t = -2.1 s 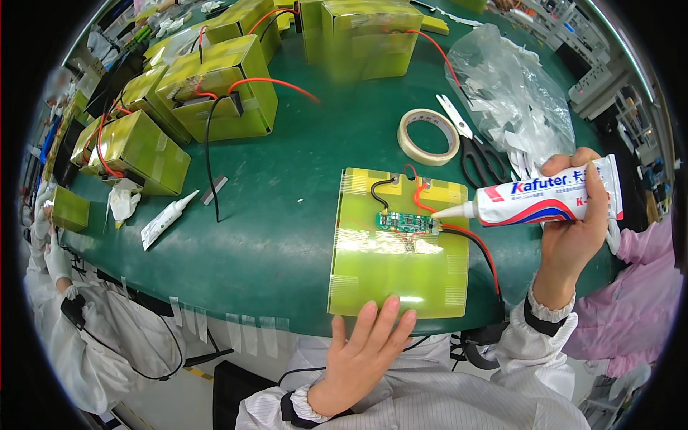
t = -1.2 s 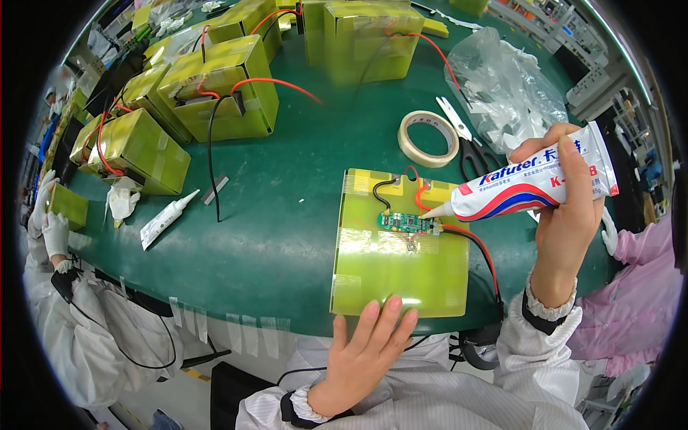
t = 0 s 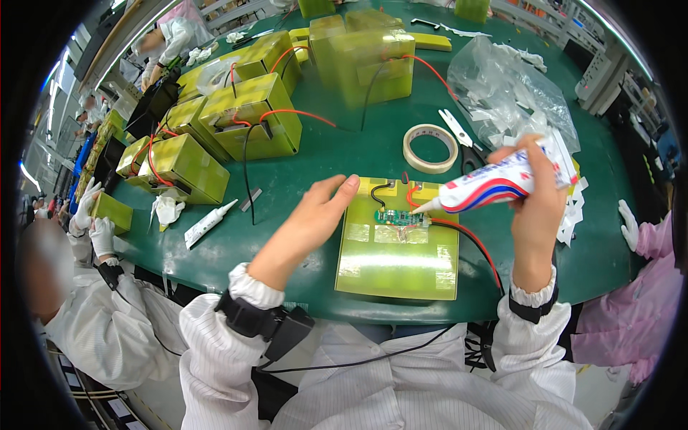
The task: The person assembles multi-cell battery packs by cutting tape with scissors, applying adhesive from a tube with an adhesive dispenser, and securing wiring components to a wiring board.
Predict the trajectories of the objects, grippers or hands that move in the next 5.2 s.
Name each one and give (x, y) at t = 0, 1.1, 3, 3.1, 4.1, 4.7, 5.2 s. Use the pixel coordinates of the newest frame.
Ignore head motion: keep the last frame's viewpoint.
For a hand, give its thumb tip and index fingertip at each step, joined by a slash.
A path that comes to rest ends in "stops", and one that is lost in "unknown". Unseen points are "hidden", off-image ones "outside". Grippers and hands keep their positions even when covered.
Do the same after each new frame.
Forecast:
white Kafuter adhesive tube: (497, 182) (458, 155) (547, 180) stops
yellow-green battery pack with circuit board and wires: (398, 238) (408, 235) (434, 266) stops
left hand: (354, 180)/(338, 178) (372, 185)/(376, 183) unknown
right hand: (533, 144)/(515, 142) (489, 157)/(477, 155) (597, 96)/(563, 99) (598, 95)/(562, 99) (603, 105)/(565, 101) (601, 115)/(565, 109) (598, 119)/(566, 111)

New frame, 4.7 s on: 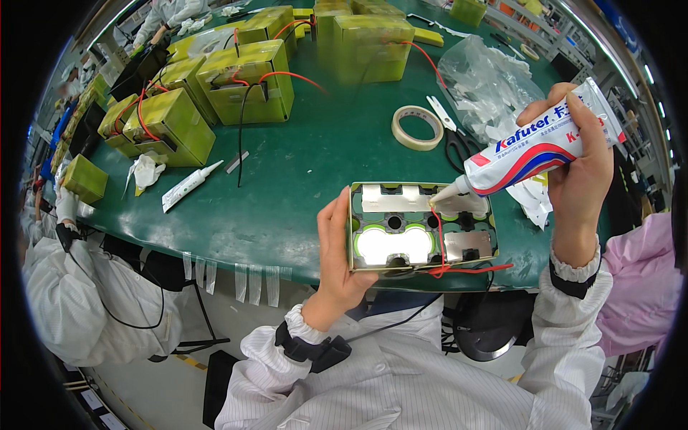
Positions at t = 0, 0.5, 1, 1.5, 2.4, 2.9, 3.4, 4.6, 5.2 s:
white Kafuter adhesive tube: (532, 147) (531, 150) (558, 160) (537, 214) (541, 221) (542, 216) (540, 213) (522, 235) (573, 215)
yellow-green battery pack with circuit board and wires: (421, 228) (421, 226) (417, 216) (412, 207) stops
left hand: (375, 277)/(341, 191) (375, 275)/(342, 191) (375, 247)/(347, 174) (381, 214)/(349, 160) unknown
right hand: (575, 98)/(546, 93) (572, 102)/(546, 95) (619, 128)/(594, 109) (623, 195)/(594, 173) (625, 210)/(602, 169) (619, 211)/(602, 169) (633, 204)/(600, 172) (613, 268)/(587, 224) (648, 220)/(625, 194)

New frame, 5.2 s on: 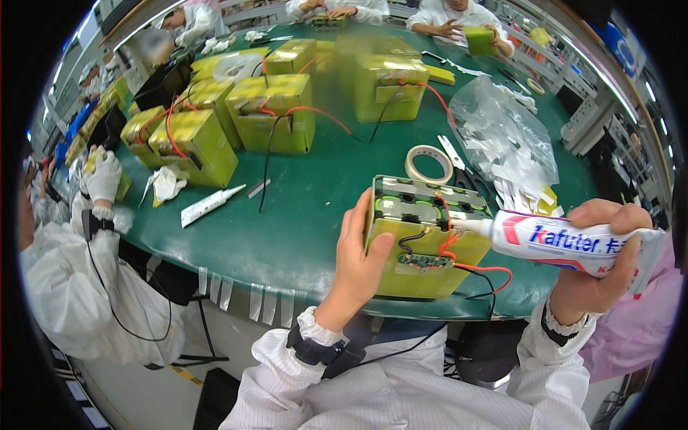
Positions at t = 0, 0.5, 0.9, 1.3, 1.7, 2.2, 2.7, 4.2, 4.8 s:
white Kafuter adhesive tube: (564, 243) (556, 240) (555, 243) (554, 246) (561, 238) (561, 238) (564, 244) (560, 246) (523, 147)
left hand: (392, 234)/(368, 191) (372, 229)/(361, 197) (368, 229)/(361, 199) (375, 230)/(363, 197) (378, 229)/(366, 194) (378, 230)/(366, 196) (375, 230)/(364, 198) (386, 229)/(368, 191) (411, 219)/(380, 184)
right hand: (634, 240)/(612, 220) (612, 227)/(593, 213) (613, 226)/(593, 210) (606, 229)/(586, 212) (614, 220)/(591, 199) (615, 217)/(589, 204) (623, 236)/(601, 220) (622, 241)/(602, 221) unknown

